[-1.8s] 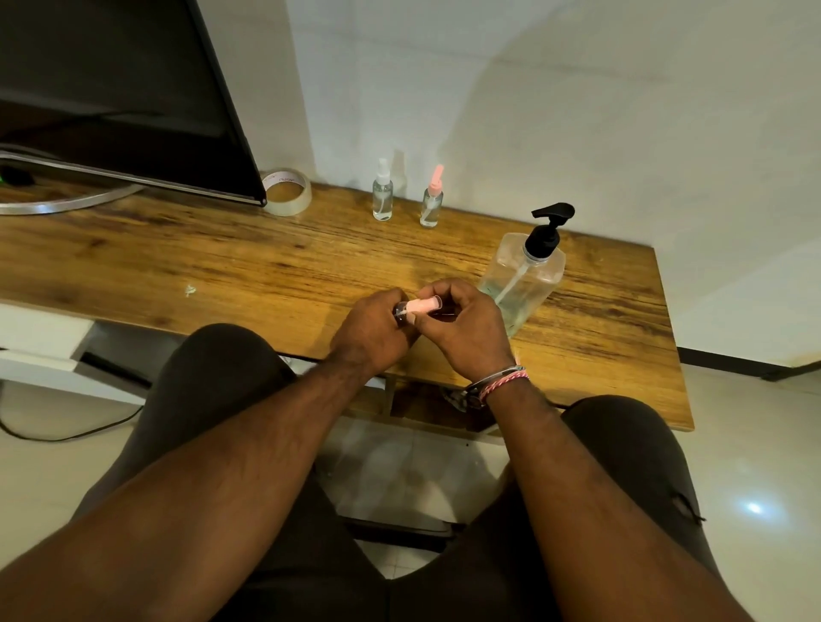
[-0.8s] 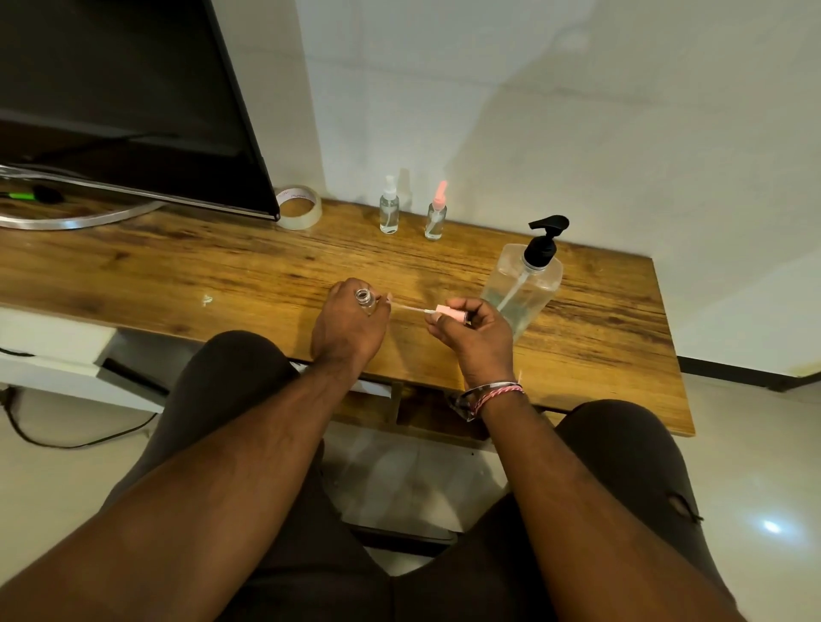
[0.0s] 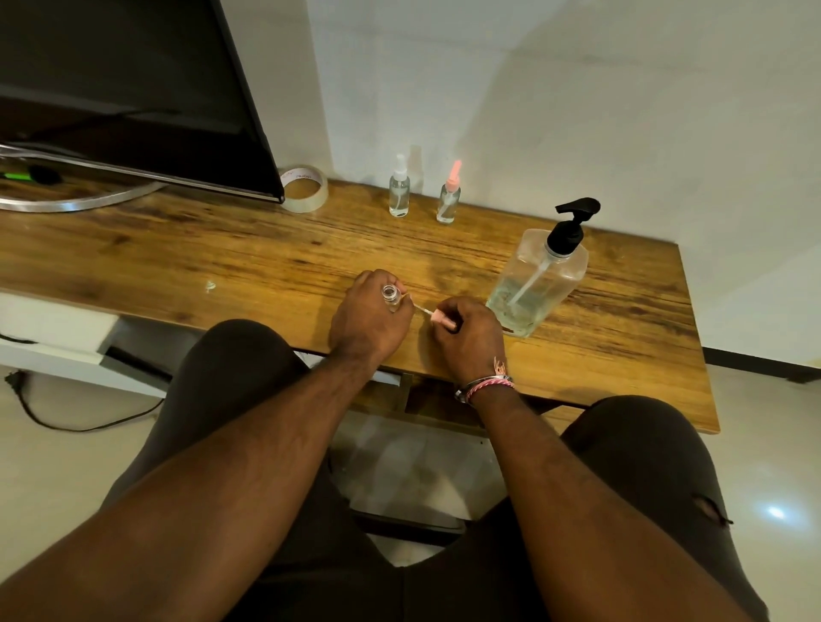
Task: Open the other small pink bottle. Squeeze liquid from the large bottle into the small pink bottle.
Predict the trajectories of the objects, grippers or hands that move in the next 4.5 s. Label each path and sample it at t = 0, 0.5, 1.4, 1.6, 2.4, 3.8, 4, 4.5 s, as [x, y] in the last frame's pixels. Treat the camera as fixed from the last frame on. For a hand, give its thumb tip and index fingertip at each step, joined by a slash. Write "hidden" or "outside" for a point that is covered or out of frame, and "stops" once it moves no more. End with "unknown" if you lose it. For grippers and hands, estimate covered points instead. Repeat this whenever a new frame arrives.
small clear bottle: [390, 296] [395, 300] [405, 307] [406, 306] [406, 307] [535, 221] [538, 224] [548, 224]
left hand: [410, 295]/[403, 291] [413, 302]/[408, 293] [420, 312]/[417, 300] [423, 311]/[419, 300] [424, 314]/[420, 298] [531, 246]/[544, 214] [535, 250]/[546, 209] [563, 234]/[554, 189]
right hand: [437, 324]/[437, 312] [435, 326]/[441, 308] [436, 326]/[440, 310] [435, 328]/[442, 308] [439, 323]/[445, 302] [579, 135]/[546, 198] [556, 145]/[531, 204] [557, 194]/[545, 213]

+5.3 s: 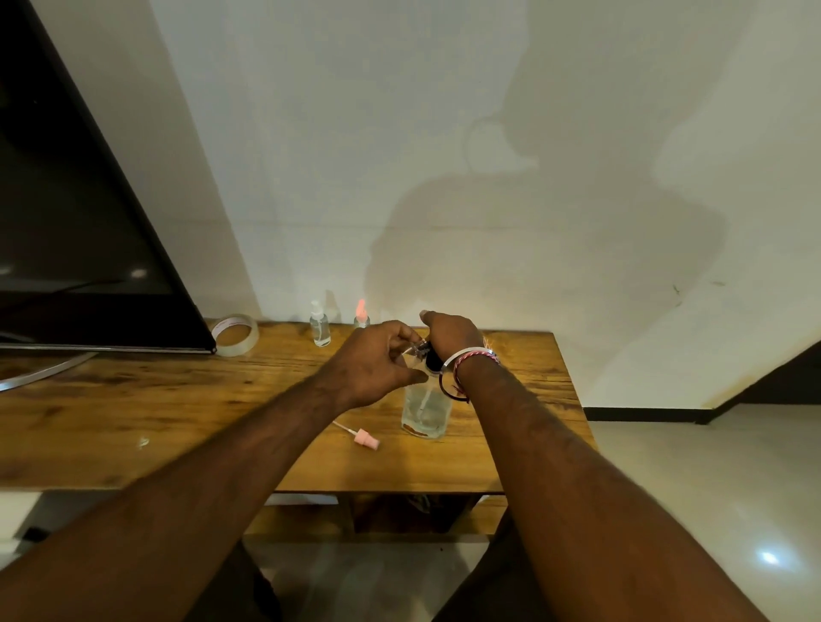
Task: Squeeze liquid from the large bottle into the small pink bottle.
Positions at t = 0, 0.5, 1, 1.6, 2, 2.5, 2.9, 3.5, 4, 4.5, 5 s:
left hand: [427, 378]/[422, 343] [420, 366]/[418, 357] [423, 360]/[407, 364] [421, 360]/[406, 367] [418, 362]/[405, 369] [419, 366]/[406, 372] [416, 367]/[402, 374] [415, 368]/[403, 375] [416, 364]/[403, 371] stops
right hand: [435, 351]/[432, 323] [413, 296]/[418, 315] [424, 312]/[422, 320] [420, 313]/[419, 334] [423, 318]/[421, 337] [432, 323]/[424, 332] [417, 316]/[420, 336] [434, 336]/[433, 332] [423, 306]/[425, 327] [424, 310]/[422, 331] [437, 337]/[437, 330]

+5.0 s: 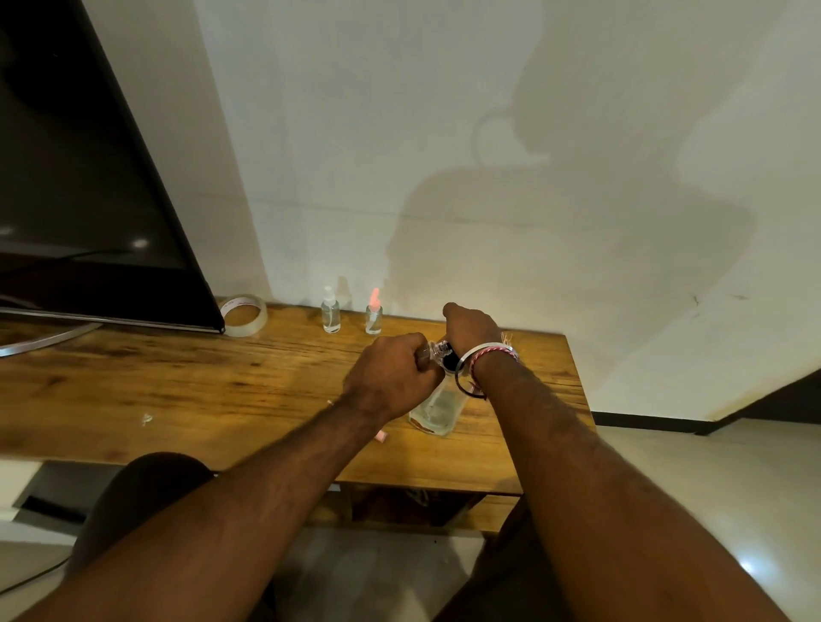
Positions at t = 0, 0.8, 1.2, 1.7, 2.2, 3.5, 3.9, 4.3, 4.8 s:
right hand: [454, 333]/[453, 326] [449, 310]/[446, 317] [459, 327]/[456, 325] [444, 307]/[443, 328] [455, 318]/[450, 321] [444, 304]/[441, 321] [453, 309]/[451, 324] [433, 292]/[433, 326] [427, 299]/[432, 325]

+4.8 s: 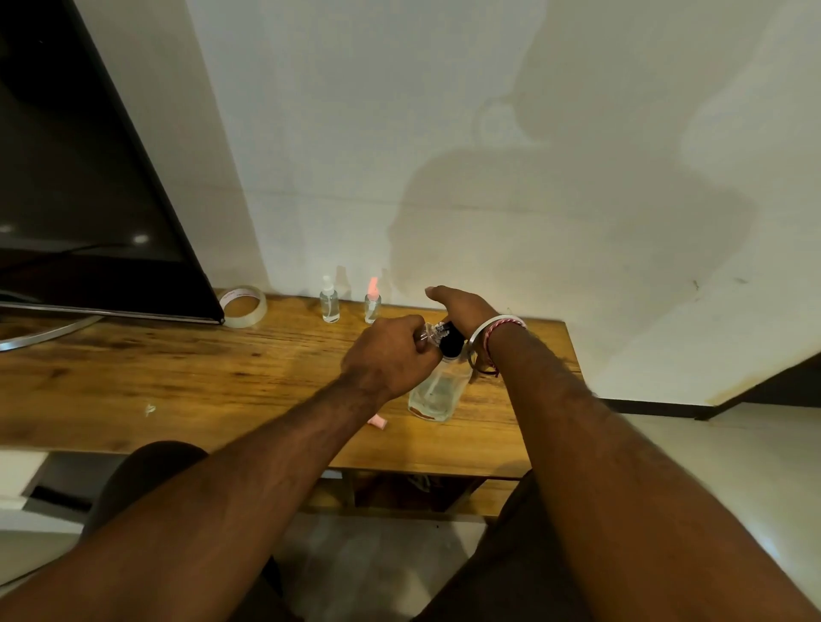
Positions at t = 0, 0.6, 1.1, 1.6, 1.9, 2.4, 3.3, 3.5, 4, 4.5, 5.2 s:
right hand: [424, 285]/[430, 311] [443, 301]/[443, 313] [432, 276]/[437, 301] [439, 295]/[439, 306] [437, 300]/[443, 311] [434, 292]/[438, 311] [443, 294]/[446, 310] [439, 284]/[439, 313] [431, 282]/[436, 309] [434, 290]/[436, 306] [433, 272]/[444, 308]

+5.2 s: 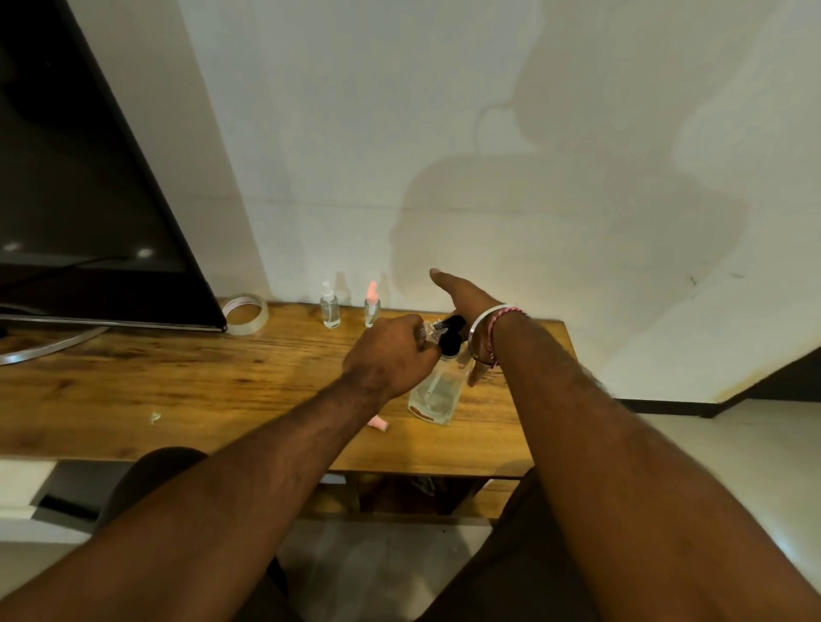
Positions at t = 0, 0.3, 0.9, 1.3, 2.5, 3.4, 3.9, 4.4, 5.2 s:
right hand: [428, 274]/[441, 310] [429, 278]/[435, 304] [443, 298]/[437, 309] [444, 294]/[436, 310] [434, 289]/[433, 311] [436, 271]/[438, 300] [435, 280]/[437, 325] [437, 270]/[436, 307] [429, 276]/[427, 321]

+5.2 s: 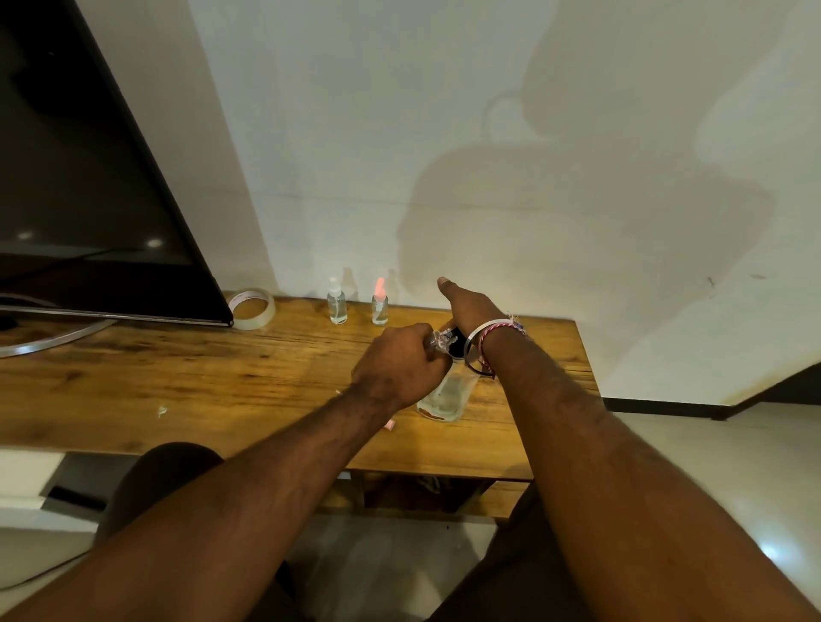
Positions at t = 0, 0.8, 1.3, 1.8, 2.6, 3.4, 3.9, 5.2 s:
right hand: [440, 273]/[437, 319] [441, 265]/[436, 315] [444, 273]/[442, 312] [446, 278]/[445, 321] [444, 269]/[440, 312] [444, 265]/[443, 302] [431, 270]/[436, 309] [432, 267]/[436, 308]

